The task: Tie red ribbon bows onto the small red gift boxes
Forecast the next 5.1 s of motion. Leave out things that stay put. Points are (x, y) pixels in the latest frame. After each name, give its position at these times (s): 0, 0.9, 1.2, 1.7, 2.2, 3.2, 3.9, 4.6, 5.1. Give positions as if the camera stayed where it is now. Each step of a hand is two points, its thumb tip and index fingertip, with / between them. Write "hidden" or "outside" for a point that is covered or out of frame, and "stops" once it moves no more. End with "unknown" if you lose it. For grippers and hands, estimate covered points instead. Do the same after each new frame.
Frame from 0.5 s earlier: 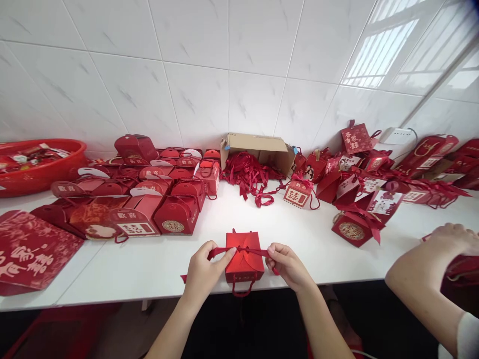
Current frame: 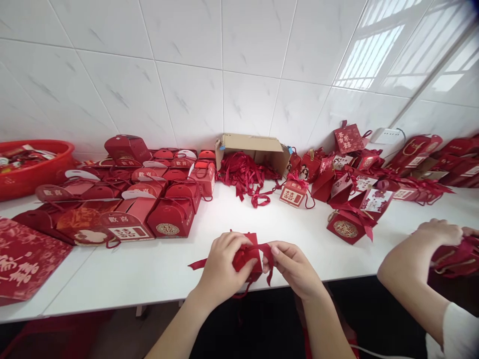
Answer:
small red gift box with gold emblem: (248, 258) (241, 258) (239, 259) (238, 260) (238, 264) (238, 259) (239, 266) stops
red satin ribbon: (253, 248) (241, 247) (240, 245) (257, 214) (243, 239) (239, 239) (245, 252) (245, 255) (245, 258)
left hand: (251, 257)/(251, 249) (227, 235)/(224, 242) (227, 242)/(219, 256) (252, 219)/(259, 219) (234, 241)/(236, 242) (234, 237)/(232, 233) (235, 248)/(238, 249) (231, 251)/(236, 251) (230, 247)/(233, 251)
right hand: (271, 247)/(262, 259) (251, 244)/(244, 249) (246, 242)/(242, 241) (240, 246)/(243, 260) (245, 241)/(251, 237) (241, 244)/(236, 250) (261, 255)/(253, 246) (258, 250)/(241, 246) (260, 254)/(239, 264)

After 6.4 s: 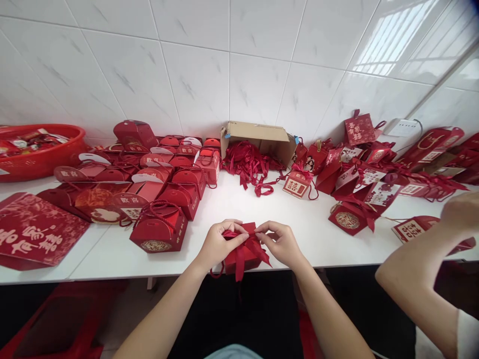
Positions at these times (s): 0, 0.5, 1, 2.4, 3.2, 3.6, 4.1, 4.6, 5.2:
small red gift box with gold emblem: (242, 250) (242, 251) (243, 248) (242, 247) (270, 232) (324, 217) stops
red satin ribbon: (248, 242) (248, 242) (247, 240) (238, 237) (274, 224) (328, 203) stops
small red gift box with gold emblem: (159, 228) (159, 228) (159, 228) (159, 228) (159, 228) (164, 228) (223, 240) stops
red satin ribbon: (264, 189) (264, 189) (264, 189) (264, 189) (264, 189) (264, 189) (264, 189) (259, 190) (264, 281)
left hand: (246, 235)/(236, 243) (247, 235)/(234, 242) (246, 241)/(239, 243) (243, 221)/(235, 235) (206, 238)/(205, 219) (160, 232)/(150, 222) (208, 235)/(204, 229) (199, 255)/(189, 239) (253, 296)/(254, 256)
right hand: (258, 233)/(254, 234) (260, 230)/(256, 230) (262, 228)/(260, 228) (239, 233)/(237, 237) (276, 223)/(278, 226) (296, 197)/(294, 194) (251, 220)/(251, 210) (254, 192)/(255, 195) (260, 275)/(254, 256)

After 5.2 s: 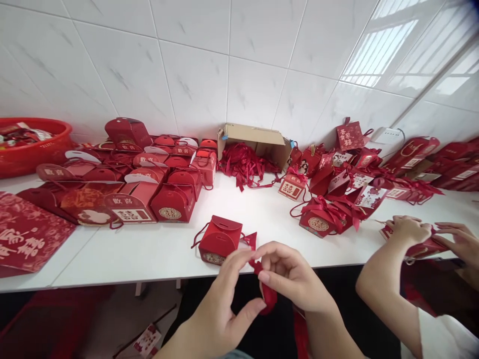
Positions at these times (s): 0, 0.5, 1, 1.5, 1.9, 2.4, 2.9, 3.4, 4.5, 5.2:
small red gift box with gold emblem: (220, 240) (220, 240) (220, 240) (220, 240) (220, 240) (225, 244) (236, 247) (240, 247) (233, 248) (234, 254)
red satin ribbon: (263, 282) (246, 275) (254, 279) (251, 281) (229, 273) (230, 301) (232, 316) (235, 307) (227, 290) (232, 286)
left hand: (253, 297)/(254, 257) (235, 277)/(233, 282) (252, 288)/(247, 301) (230, 292)/(220, 319) (170, 284)/(162, 298) (211, 245)/(210, 247) (225, 256)/(230, 253) (235, 242)/(247, 238) (216, 232)/(220, 229) (217, 246)/(219, 241)
right hand: (261, 276)/(254, 257) (263, 294)/(263, 293) (262, 274)/(254, 276) (293, 246)/(293, 243) (302, 238)/(305, 236) (267, 250)/(266, 252) (262, 252)/(263, 260) (256, 247)/(257, 256) (246, 232)/(241, 240) (230, 232)/(227, 241)

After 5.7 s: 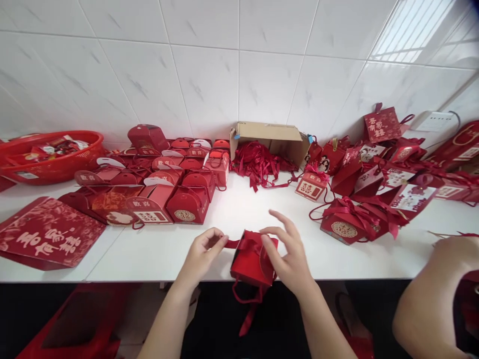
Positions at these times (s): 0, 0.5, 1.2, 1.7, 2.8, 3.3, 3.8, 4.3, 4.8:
small red gift box with gold emblem: (254, 259) (254, 257) (250, 253) (250, 253) (254, 252) (256, 254) (257, 262) (257, 270) (258, 276)
red satin ribbon: (253, 249) (253, 249) (252, 245) (252, 244) (252, 245) (257, 242) (258, 248) (257, 253) (259, 257)
left hand: (228, 237)/(225, 245) (225, 239)/(227, 237) (227, 243)/(222, 253) (218, 245)/(214, 241) (202, 248)/(205, 251) (200, 223)/(196, 226) (222, 191)/(218, 194) (226, 190)/(225, 195) (231, 189)/(234, 201)
right hand: (266, 239)/(262, 238) (278, 258)/(278, 255) (281, 238)/(280, 252) (290, 238)/(290, 236) (297, 243)/(297, 241) (314, 224)/(310, 218) (305, 197)/(301, 199) (305, 191)/(299, 208) (308, 182)/(292, 198)

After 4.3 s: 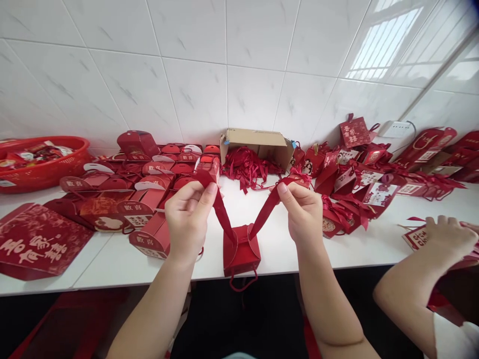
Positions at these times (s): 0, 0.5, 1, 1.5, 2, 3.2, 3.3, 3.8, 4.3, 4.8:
red satin ribbon: (241, 236) (242, 238) (241, 240) (236, 236) (242, 210) (239, 237) (239, 237) (243, 235) stops
left hand: (215, 187)/(215, 193) (219, 186)/(222, 196) (219, 186)/(223, 195) (227, 180)/(228, 194) (247, 201)/(245, 200) (182, 221)/(186, 216) (208, 230)/(213, 224) (234, 234)/(228, 239) (239, 239)/(232, 240) (238, 239)/(229, 241)
right hand: (280, 187)/(277, 202) (281, 180)/(271, 193) (289, 179)/(279, 189) (277, 180)/(271, 186) (252, 200)/(242, 197) (293, 236)/(289, 227) (279, 232)/(275, 225) (253, 237)/(260, 239) (249, 248)/(255, 243) (249, 245)/(261, 248)

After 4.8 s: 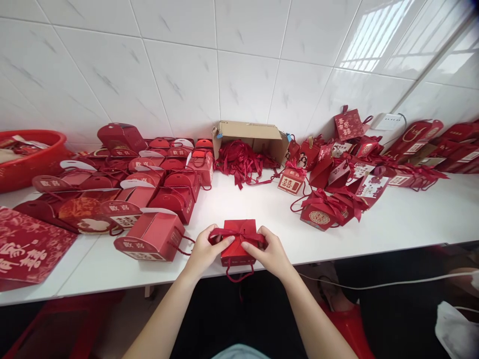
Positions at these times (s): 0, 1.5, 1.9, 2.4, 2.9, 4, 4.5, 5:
red satin ribbon: (239, 234) (251, 228) (246, 230) (248, 230) (241, 232) (239, 232) (256, 210) (243, 225)
left hand: (233, 237)/(224, 239) (245, 225)/(242, 209) (232, 234)/(229, 217) (239, 227)/(241, 226) (226, 231)/(224, 219) (238, 237)/(232, 249) (239, 212)/(245, 212) (235, 234)/(238, 234)
right hand: (245, 242)/(257, 245) (258, 238)/(252, 219) (259, 227)/(252, 228) (256, 236)/(250, 231) (248, 232)/(239, 234) (244, 234)/(236, 231) (244, 233)/(244, 249) (245, 230)/(246, 232)

